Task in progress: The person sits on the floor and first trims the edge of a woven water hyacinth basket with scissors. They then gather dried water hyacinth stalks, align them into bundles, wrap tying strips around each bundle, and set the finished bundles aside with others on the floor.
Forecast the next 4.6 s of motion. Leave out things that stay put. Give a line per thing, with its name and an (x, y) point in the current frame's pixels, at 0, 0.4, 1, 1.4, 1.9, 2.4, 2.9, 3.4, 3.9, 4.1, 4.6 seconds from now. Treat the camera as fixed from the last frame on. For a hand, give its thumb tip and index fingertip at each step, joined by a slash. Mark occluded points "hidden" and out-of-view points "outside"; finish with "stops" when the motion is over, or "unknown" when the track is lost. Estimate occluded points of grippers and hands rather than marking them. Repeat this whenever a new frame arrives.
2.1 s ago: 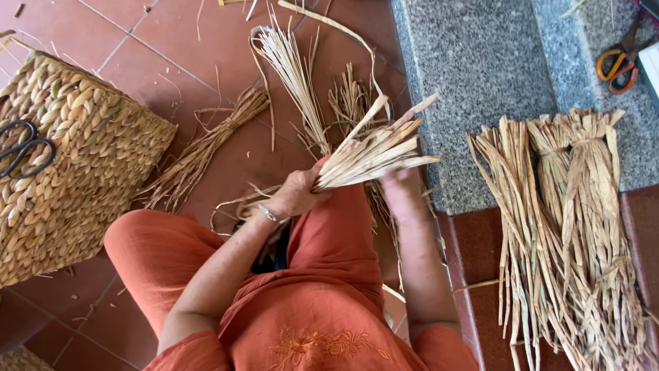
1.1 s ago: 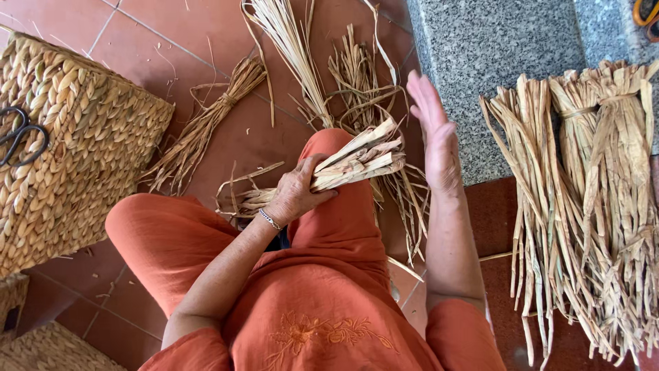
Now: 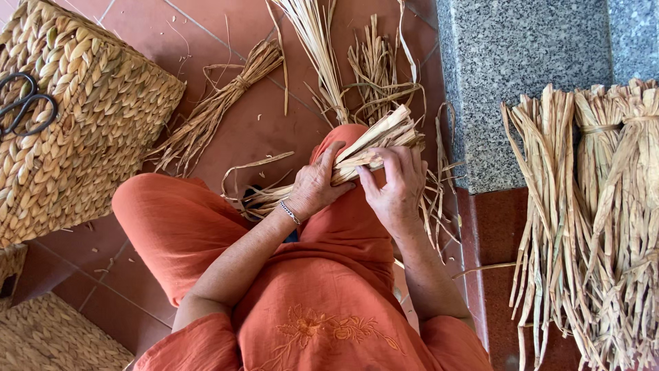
thick bundle of dried water hyacinth stalks: (335, 170) (336, 168) (334, 170) (330, 171) (320, 167) (316, 159) (266, 142) (284, 123) (289, 122) (277, 119) (281, 117)
single tan dried stalk: hidden hidden hidden hidden hidden (388, 127) (466, 140) (326, 133) (316, 114) (310, 118) hidden
left hand: (351, 187)/(342, 142) (352, 188)/(343, 144) (350, 187)/(341, 143) (348, 188)/(341, 151) (339, 178)/(335, 158) (334, 172)/(330, 145) (289, 145)/(285, 128) (308, 126)/(315, 106) (312, 126)/(320, 117) (294, 117)/(312, 109) (307, 113)/(317, 105)
right hand: (359, 167)/(374, 151) (385, 147)/(396, 148) (409, 148)/(403, 111) (408, 137)/(386, 104) (424, 124)/(411, 97) (456, 89)/(453, 92) (657, 110)/(635, 102) (372, 90)/(374, 83) (337, 74)/(339, 50) (337, 70)/(336, 57) (314, 91)/(327, 83)

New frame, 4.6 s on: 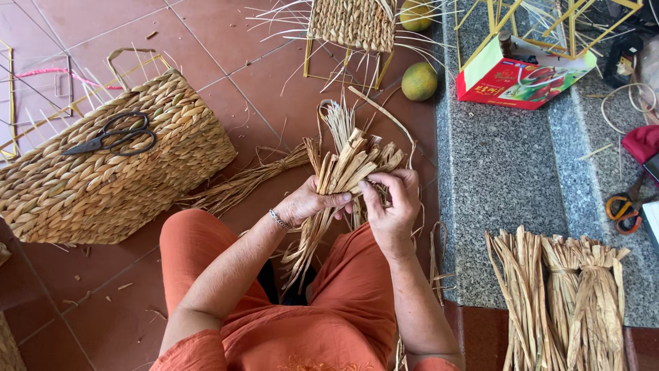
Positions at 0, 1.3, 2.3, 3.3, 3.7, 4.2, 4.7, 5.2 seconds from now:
thick bundle of dried water hyacinth stalks: (329, 194) (348, 194) (344, 200) (270, 160) (201, 154) (220, 168) (326, 181) (296, 148)
long thin tan stalk: hidden hidden hidden hidden (379, 241) (386, 234) (366, 199) (331, 194)
left hand: (348, 197)/(354, 193) (358, 214)/(357, 192) (354, 208)/(358, 171) (292, 163)/(289, 153) (208, 139)/(209, 146) (238, 163)/(230, 145) (341, 189)/(346, 184) (318, 147)/(318, 141)
right hand: (363, 182)/(374, 179) (379, 183)/(386, 177) (381, 174)/(387, 168) (438, 180)/(425, 172) (399, 244)/(406, 239) (403, 259)/(405, 259) (363, 217)/(364, 201) (347, 255)/(339, 243)

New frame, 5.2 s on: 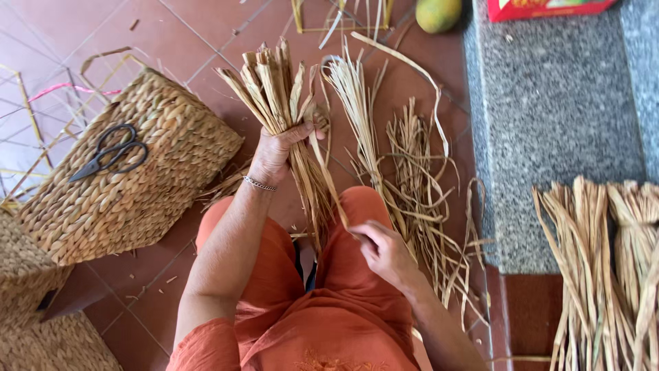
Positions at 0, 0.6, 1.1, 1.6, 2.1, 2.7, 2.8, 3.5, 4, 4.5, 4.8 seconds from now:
thick bundle of dried water hyacinth stalks: (288, 134) (297, 133) (309, 158) (288, 150) (244, 157) (245, 145) (247, 137) (271, 139) (314, 143) (320, 142) (250, 118)
long thin tan stalk: (329, 185) (344, 196) (392, 187) outside outside (632, 322) stops
flat brown dried stalk: (471, 222) (471, 222) (471, 222) (471, 222) (471, 222) (471, 222) (468, 218) (512, 228) (464, 158) (343, 161) hidden
left hand: (313, 128)/(312, 120) (323, 130)/(318, 119) (330, 171)/(334, 137) (309, 148)/(305, 129) (266, 148)/(260, 136) (242, 115)/(242, 126) (254, 116)/(251, 121) (288, 129)/(283, 109) (339, 150)/(339, 131) (339, 146)/(339, 127) (273, 109)/(269, 105)
right hand: (364, 239)/(354, 228) (399, 258)/(400, 239) (406, 222)/(403, 213) outside (579, 255)/(577, 252) (447, 237)/(450, 230) (439, 232)/(447, 222) (495, 233)/(498, 230) (440, 179)/(446, 174) (336, 152)/(335, 152) (386, 165)/(385, 163)

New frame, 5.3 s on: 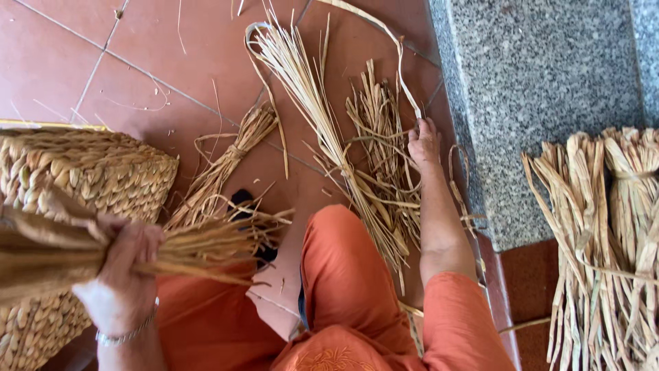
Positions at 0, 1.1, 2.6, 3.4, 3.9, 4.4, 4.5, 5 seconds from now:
thick bundle of dried water hyacinth stalks: (118, 253) (132, 240) (139, 259) (142, 251) (169, 235) (233, 192) (235, 193) (175, 203)
whitish dried stalk strip: (412, 101) (481, 181) (483, 171) stops
long curved pale stalk: (366, 15) (366, 15) (366, 15) (393, 169) (378, 129) (277, 152) (263, 168) hidden
left hand: (135, 228)/(130, 237) (155, 214)/(145, 217) (164, 246)/(160, 234) (167, 236)/(168, 231) (199, 221)/(193, 210) (265, 186)/(263, 165) (260, 187)/(256, 164) (210, 191)/(200, 181)
right hand: (410, 127)/(418, 113) (464, 205)/(466, 197) (369, 107)/(382, 81) (427, 237)/(431, 236) (379, 133)/(383, 132) (291, 162)/(290, 157) (279, 169)/(277, 161) (355, 148)/(352, 141)

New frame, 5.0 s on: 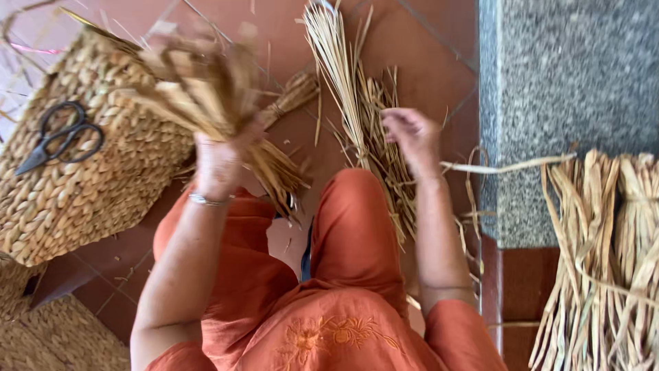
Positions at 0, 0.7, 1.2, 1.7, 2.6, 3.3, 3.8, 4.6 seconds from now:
thick bundle of dried water hyacinth stalks: (227, 124) (154, 140) (149, 144) (151, 142) (166, 146) (189, 137) (179, 153) (169, 160)
tied bundle of thin pale sticks: (352, 118) (352, 118) (376, 128) (395, 125) (437, 105) (569, 50) (541, 11) (455, 1)
loose bunch of brown stalk scraps: (389, 155) (389, 155) (443, 147) (447, 163) stops
left hand: (259, 121)/(252, 110) (169, 119)/(161, 126) (166, 128)/(152, 126) (160, 125)/(153, 128) (185, 125)/(173, 125) (209, 119)/(194, 113) (204, 142)/(199, 138) (195, 151)/(191, 152)
right hand: (390, 121)/(388, 115) (384, 176)/(416, 154) (444, 183)/(454, 183) (403, 184)/(407, 178) (422, 140)/(431, 130) (499, 65)/(505, 57) (509, 11)/(523, 7) (382, 113)/(385, 113)

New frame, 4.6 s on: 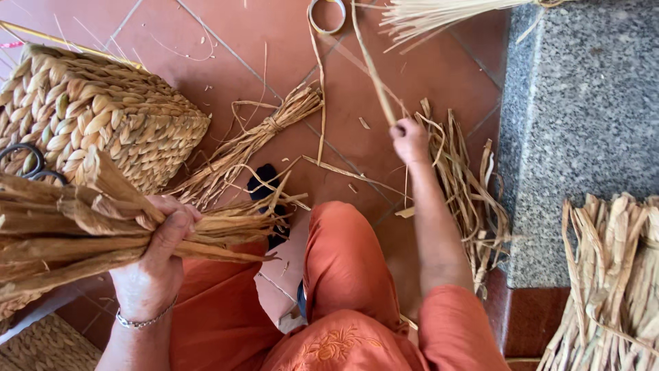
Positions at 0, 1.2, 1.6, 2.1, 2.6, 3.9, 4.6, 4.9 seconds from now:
thick bundle of dried water hyacinth stalks: (149, 232) (163, 218) (153, 223) (150, 232) (131, 235) (113, 246) (49, 267) (47, 265)
long cream dried stalk: (379, 88) (461, 157) (461, 150) (466, 162) stops
thin pale stick: hidden (368, 127) (368, 127) (368, 127) (372, 89) (416, 62) stops
thin pale stick: hidden hidden hidden (387, 103) (382, 105) (416, 61) stops
long narrow tan strip: (322, 93) (322, 93) (322, 93) (322, 93) (322, 93) (336, 81) hidden hidden
short narrow tan strip: (350, 174) (350, 174) (350, 174) (350, 174) (350, 174) (350, 174) (314, 176) (304, 191)
left hand: (181, 216)/(177, 217) (186, 193)/(175, 195) (172, 206)/(165, 208) (174, 214)/(167, 215) (157, 221)/(147, 227) (140, 237)/(123, 235) (57, 243)/(47, 255) (64, 231)/(51, 240)
right hand: (390, 126)/(394, 125) (445, 198)/(444, 193) (468, 160)/(464, 156) (382, 156)/(390, 145) (389, 152)/(394, 139) (331, 141)/(327, 138) (311, 178)/(316, 171) (303, 198)/(306, 193)

